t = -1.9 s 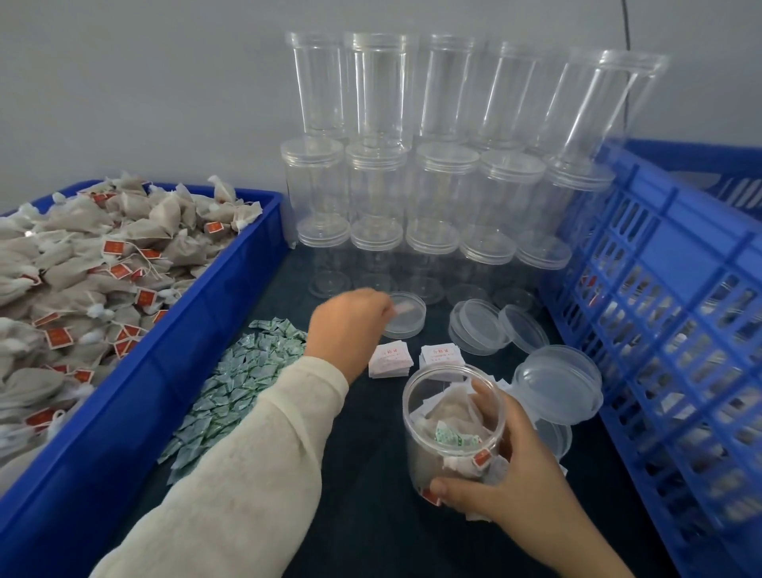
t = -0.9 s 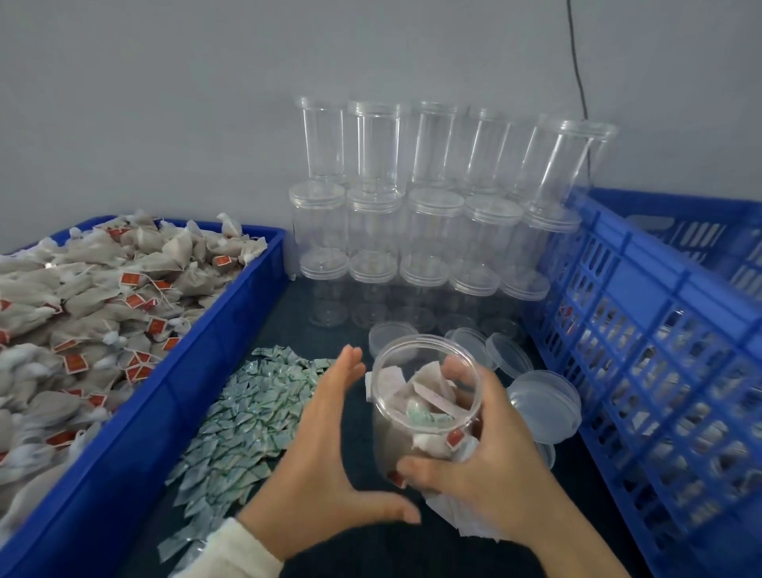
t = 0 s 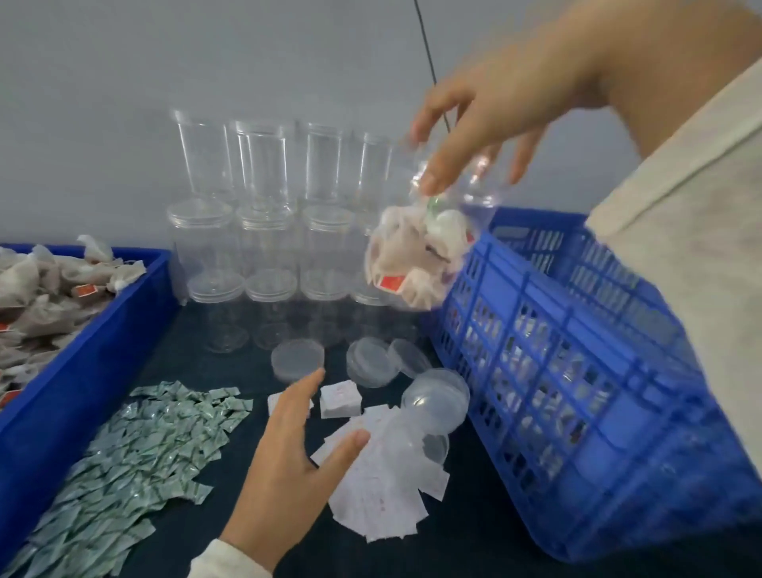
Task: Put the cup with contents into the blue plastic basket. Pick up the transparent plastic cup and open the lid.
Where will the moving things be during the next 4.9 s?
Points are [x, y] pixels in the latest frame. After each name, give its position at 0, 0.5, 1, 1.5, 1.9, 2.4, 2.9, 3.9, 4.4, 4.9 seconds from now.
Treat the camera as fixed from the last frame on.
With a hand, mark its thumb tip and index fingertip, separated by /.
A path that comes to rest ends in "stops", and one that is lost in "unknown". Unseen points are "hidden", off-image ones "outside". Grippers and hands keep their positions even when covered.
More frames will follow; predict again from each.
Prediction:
clear plastic cup with tea bags: [539, 306] [615, 265] [612, 331] hidden hidden hidden hidden hidden hidden hidden
clear plastic cup: [376, 259] [376, 259] [376, 259] [376, 259] [376, 259] [376, 259] [373, 260] [366, 271] [257, 368] [244, 439]
clear plastic screw lid: [380, 224] [380, 224] [380, 224] [380, 224] [380, 224] [380, 224] [368, 221] [371, 222] [242, 320] [236, 398]
left hand: [364, 441]/[326, 367] [359, 450]/[362, 421] [333, 450]/[333, 419] [346, 450]/[346, 420] [331, 435]/[332, 404] [283, 390]/[278, 357] [265, 384]/[260, 354] [302, 383]/[274, 340] [289, 417]/[216, 350] [267, 487]/[247, 411]

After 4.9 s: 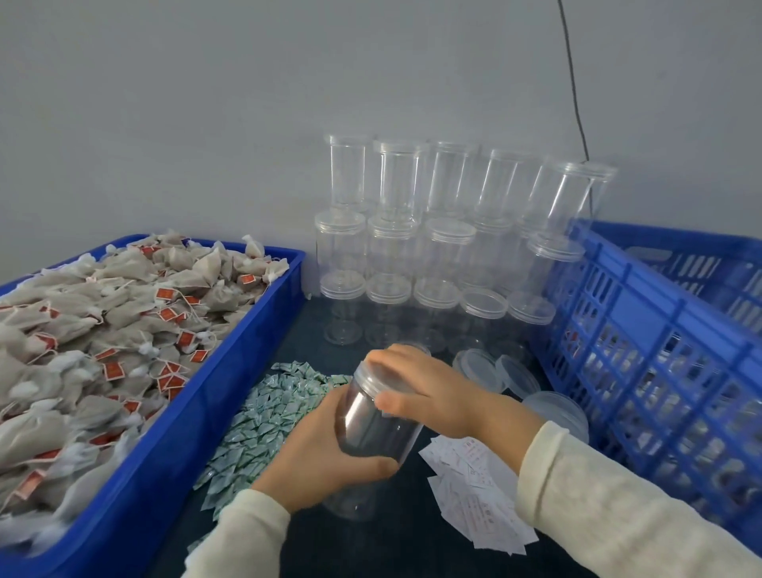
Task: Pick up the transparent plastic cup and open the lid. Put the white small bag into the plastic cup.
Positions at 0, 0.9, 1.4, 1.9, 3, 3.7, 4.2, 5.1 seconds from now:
clear plastic cup: [376, 420] [374, 409] [375, 431] [355, 447] [338, 438] [264, 416] [131, 383] [175, 379]
clear plastic screw lid: [387, 380] [406, 402] [409, 419] [429, 380] [404, 353] [389, 348] stops
left hand: [400, 465]/[379, 395] [358, 467]/[363, 375] [378, 496]/[370, 395] [373, 514]/[357, 392] [374, 483]/[323, 394] [316, 473]/[242, 374] [189, 425]/[102, 345] [219, 411]/[93, 346]
right hand: [369, 395]/[360, 369] [391, 370]/[392, 399] [411, 453]/[372, 372] [437, 415]/[393, 349] [388, 363]/[423, 336] [330, 307]/[350, 263] [158, 331]/[174, 312] [146, 338]/[151, 321]

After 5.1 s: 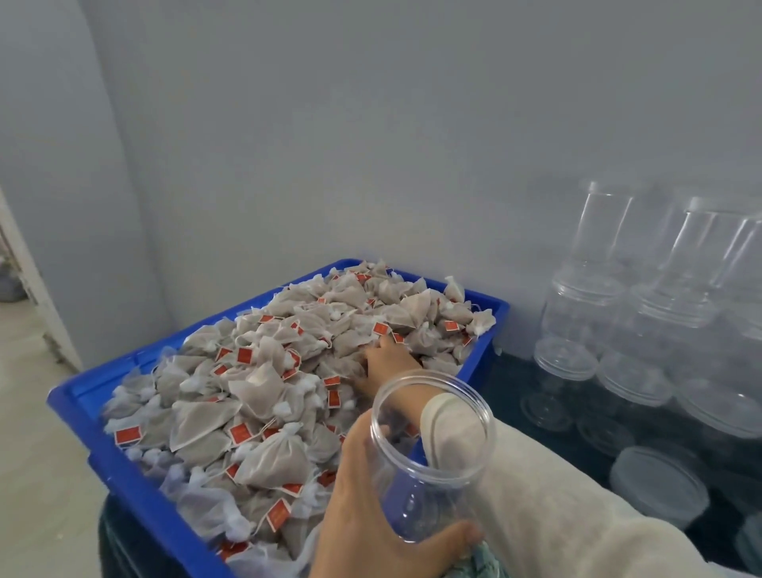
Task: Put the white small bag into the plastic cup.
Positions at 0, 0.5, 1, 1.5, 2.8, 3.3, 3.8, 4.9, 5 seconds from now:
clear plastic cup: [426, 465] [438, 473] [439, 473] [438, 483] [413, 461] [414, 463] [415, 464] [424, 470] [426, 472]
white tea bag with red tag: hidden [399, 381] [454, 358] [445, 476] [428, 504] [428, 504] [428, 505] [441, 516] [443, 517]
white tea bag with red tag: hidden hidden hidden hidden hidden [345, 347] [364, 345] [450, 390] [443, 406]
left hand: [478, 533]/[366, 409] [514, 574]/[415, 405] outside/[411, 418] [513, 572]/[414, 415] [497, 542]/[397, 400] unknown
right hand: [360, 372]/[364, 354] [376, 366]/[382, 373] [468, 347]/[505, 350] [418, 439]/[419, 438] [358, 361]/[370, 339] [341, 353]/[348, 336] [359, 349]/[367, 351] [447, 411]/[449, 389] [433, 430]/[439, 407]

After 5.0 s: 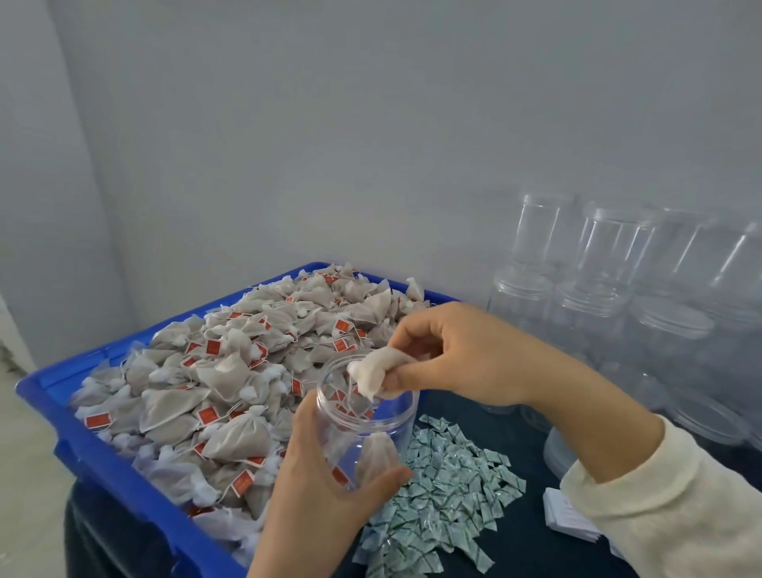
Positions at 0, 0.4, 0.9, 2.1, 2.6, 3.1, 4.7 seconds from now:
clear plastic cup: [366, 424] [368, 434] [374, 440] [374, 431] [369, 427] [364, 422] [361, 427]
white tea bag with red tag: [377, 459] [380, 461] [389, 470] [384, 465] [380, 459] [375, 453] [383, 452]
white tea bag with red tag: [379, 369] [346, 412] [354, 461] [349, 464] [347, 460] [343, 455] hidden
white tea bag with red tag: hidden hidden hidden hidden hidden [337, 341] [349, 445]
right hand: [369, 388]/[376, 371] [334, 401]/[345, 385] [339, 453]/[348, 454] [332, 366]/[327, 346] [330, 361]/[328, 345] [338, 341]/[340, 347] [345, 400]/[330, 408]

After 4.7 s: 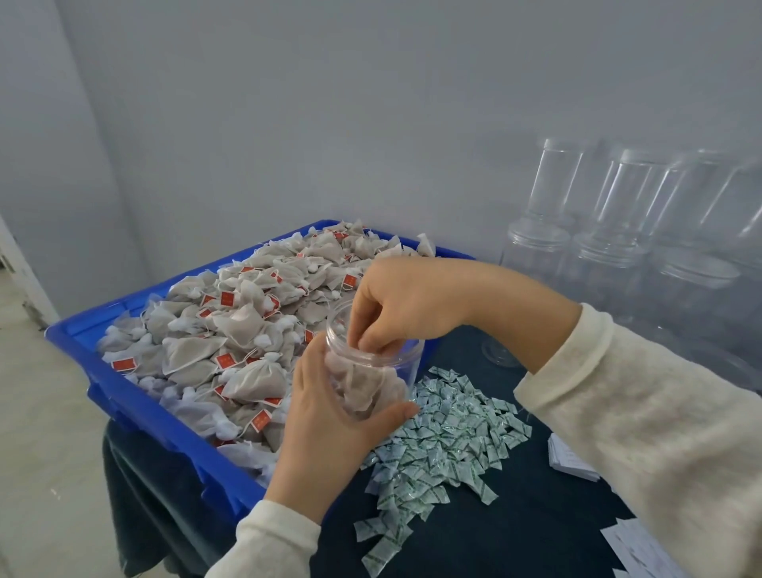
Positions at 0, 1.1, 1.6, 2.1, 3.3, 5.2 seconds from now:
clear plastic cup: [371, 367] [358, 352] [355, 350] [356, 351] [360, 365] [353, 362]
white tea bag with red tag: [393, 391] [383, 382] [381, 380] [381, 381] hidden hidden
white tea bag with red tag: hidden hidden hidden hidden [360, 323] [352, 363]
left hand: [422, 415]/[346, 332] [413, 401]/[332, 333] [412, 400]/[334, 333] [411, 402]/[334, 334] [377, 378]/[335, 333] [381, 384]/[332, 338]

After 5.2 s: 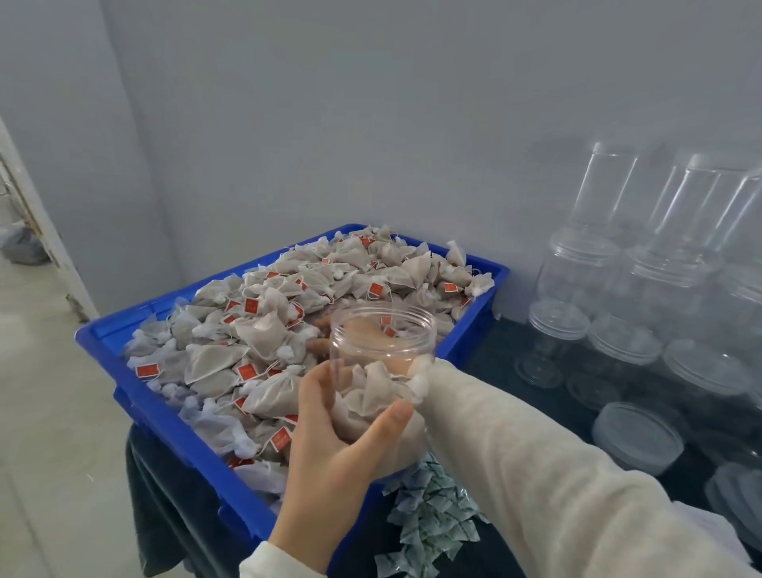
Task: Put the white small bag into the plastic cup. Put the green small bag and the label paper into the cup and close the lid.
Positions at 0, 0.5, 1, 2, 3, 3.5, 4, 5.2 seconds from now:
clear plastic cup: [381, 387] [370, 385] [391, 393] [402, 395] [425, 410] [510, 550] outside outside
white tea bag with red tag: hidden hidden [344, 296] [402, 339] [404, 431] [482, 573] outside outside
left hand: [413, 418]/[359, 356] [398, 407]/[349, 352] [427, 428]/[367, 356] [434, 443]/[369, 361] [460, 486]/[420, 387] outside/[496, 505] outside/[537, 531] outside/[587, 558]

